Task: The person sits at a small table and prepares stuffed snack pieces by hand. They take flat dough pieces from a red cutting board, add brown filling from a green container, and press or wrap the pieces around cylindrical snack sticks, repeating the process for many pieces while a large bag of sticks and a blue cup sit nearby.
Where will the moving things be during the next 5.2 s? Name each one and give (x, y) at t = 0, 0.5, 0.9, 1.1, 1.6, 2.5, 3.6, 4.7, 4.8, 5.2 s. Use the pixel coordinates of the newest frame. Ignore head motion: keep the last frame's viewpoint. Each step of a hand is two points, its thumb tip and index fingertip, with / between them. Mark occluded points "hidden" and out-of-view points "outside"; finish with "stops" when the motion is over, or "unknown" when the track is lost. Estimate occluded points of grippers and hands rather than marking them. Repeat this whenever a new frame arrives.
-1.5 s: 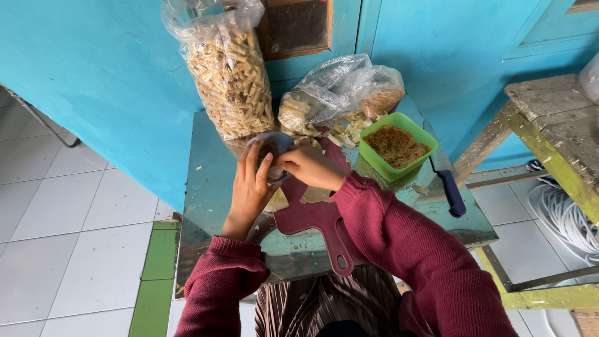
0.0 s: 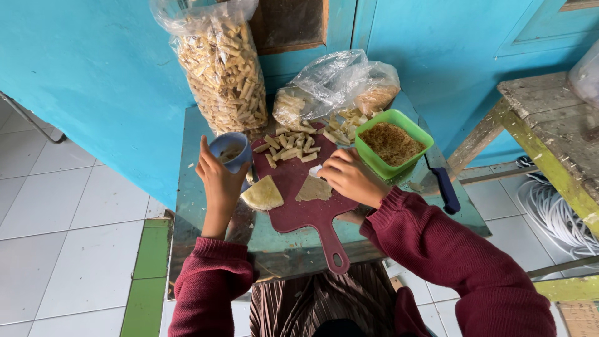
blue plastic cup: (230, 155) (224, 157) (224, 157) (225, 156) (205, 164) (226, 164) stops
left hand: (250, 164)/(201, 134) (282, 189)/(286, 178) (253, 170)/(197, 140) (251, 164)/(193, 135) (228, 169)/(172, 143) (302, 197)/(290, 190) (302, 194)/(294, 193) (312, 198)/(301, 193) (312, 197)/(300, 192) (308, 195)/(299, 190)
right hand: (328, 179)/(321, 174) (330, 180)/(324, 176) (328, 183)/(319, 178) (327, 184)/(320, 183) (334, 163)/(335, 161) (330, 188)/(336, 183) (381, 151)/(383, 155) (312, 192)/(312, 188) (314, 192)/(313, 189) (318, 200)/(314, 190)

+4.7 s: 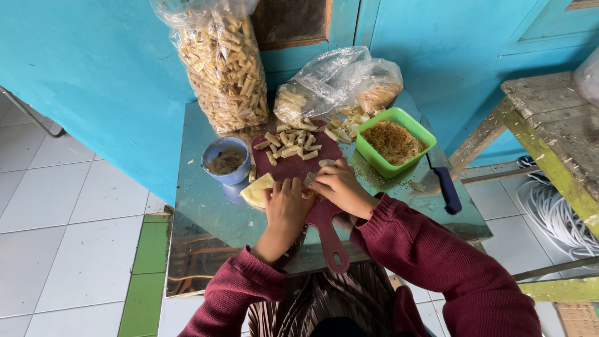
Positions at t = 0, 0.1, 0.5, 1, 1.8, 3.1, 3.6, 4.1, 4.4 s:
left hand: (312, 196)/(301, 190) (312, 194)/(300, 190) (308, 193)/(299, 187) (310, 189)/(303, 182) (307, 194)/(306, 191) (312, 190)/(309, 183) (312, 187)/(309, 185) (309, 186)/(308, 182) (301, 187)/(305, 178)
right hand: (312, 189)/(312, 185) (314, 189)/(313, 186) (318, 197)/(314, 188) (327, 185)/(331, 180) (322, 194)/(315, 193) (321, 191)/(321, 185) (322, 189)/(323, 185) (319, 186)/(318, 182) (318, 184)/(315, 178)

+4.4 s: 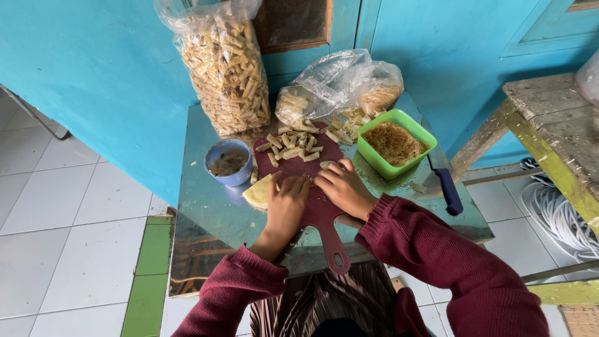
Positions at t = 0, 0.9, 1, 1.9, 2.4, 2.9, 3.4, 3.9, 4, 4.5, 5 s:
small white plastic spoon: (327, 164) (327, 164) (327, 164) (326, 166) (326, 168) (313, 175) (307, 183) (320, 165) stops
thin dough wrapper: hidden hidden (272, 190) (247, 169) (312, 191) stops
left hand: (303, 189)/(307, 179) (276, 197)/(272, 194) (270, 194)/(267, 190) (240, 156)/(231, 155) (292, 187)/(292, 183) (299, 198)/(298, 191) (298, 197)/(297, 190) (296, 176)/(297, 169) (297, 183)/(295, 174) (301, 197)/(294, 185) (302, 196)/(295, 190)
right hand: (320, 185)/(317, 180) (301, 169)/(296, 163) (293, 199)/(285, 195) (303, 172)/(300, 168) (328, 169)/(330, 165) (327, 182)/(322, 183) (320, 194)/(316, 191) (327, 164)/(325, 163) (323, 166)/(323, 165) (332, 159)/(339, 160) (377, 148)/(379, 146)

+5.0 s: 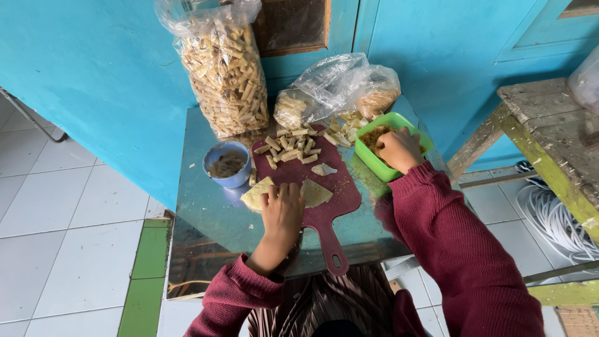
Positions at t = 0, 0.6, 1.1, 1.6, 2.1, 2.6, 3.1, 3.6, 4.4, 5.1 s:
left hand: (300, 198)/(293, 193) (304, 200)/(297, 188) (308, 203)/(297, 189) (307, 198)/(299, 187) (310, 197)/(306, 196) (306, 209)/(311, 199) (303, 211)/(310, 199) (303, 196)/(300, 193) (305, 190)/(300, 186) (299, 190)/(300, 183)
right hand: (375, 151)/(377, 149) (344, 149)/(348, 152) (310, 194)/(310, 191) (311, 192)/(313, 189) (327, 195)/(332, 189) (319, 193)/(323, 187) (315, 195)/(316, 191) (313, 200)/(313, 194) (313, 191)/(313, 185) (315, 188)/(313, 184)

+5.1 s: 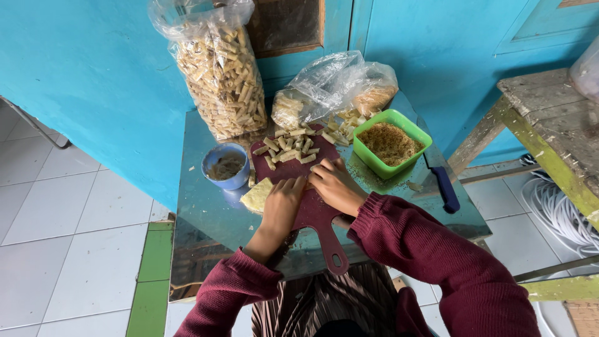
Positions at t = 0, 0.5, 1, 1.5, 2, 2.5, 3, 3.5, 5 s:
left hand: (300, 190)/(301, 183) (282, 183)/(292, 167) (281, 185)/(286, 173) (304, 175)/(298, 167) (305, 187)/(296, 178) (300, 199)/(300, 191) (303, 190)/(301, 189) (302, 197)/(299, 190) (295, 182)/(298, 172)
right hand: (317, 187)/(314, 183) (319, 186)/(308, 175) (312, 181)/(308, 171) (310, 178)/(308, 169) (314, 190)/(311, 175) (314, 198)/(313, 192) (313, 190)/(315, 185) (311, 193)/(310, 187) (314, 183)/(308, 177)

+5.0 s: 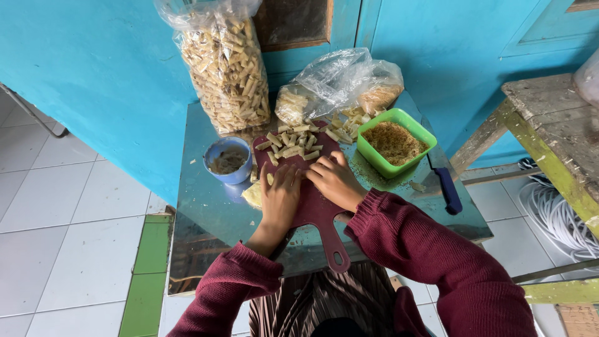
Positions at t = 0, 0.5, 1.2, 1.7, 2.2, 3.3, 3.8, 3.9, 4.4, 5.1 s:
thin dough wrapper: hidden hidden (271, 189) (271, 189) (250, 165) (319, 195) stops
left hand: (296, 178)/(298, 168) (272, 195)/(266, 180) (270, 194)/(270, 190) (268, 191)/(265, 181) (242, 153)/(235, 146) (309, 187)/(299, 186) (308, 189)/(296, 183) (307, 189)/(296, 183) (306, 190)/(297, 189) (310, 190)/(299, 182)
right hand: (315, 180)/(309, 174) (294, 148)/(300, 141) (292, 194)/(289, 187) (281, 195)/(283, 191) (284, 191)/(287, 188) (328, 178)/(327, 177) (326, 173)/(325, 171) (328, 167)/(329, 165) (334, 164)/(338, 161) (388, 153)/(390, 157)

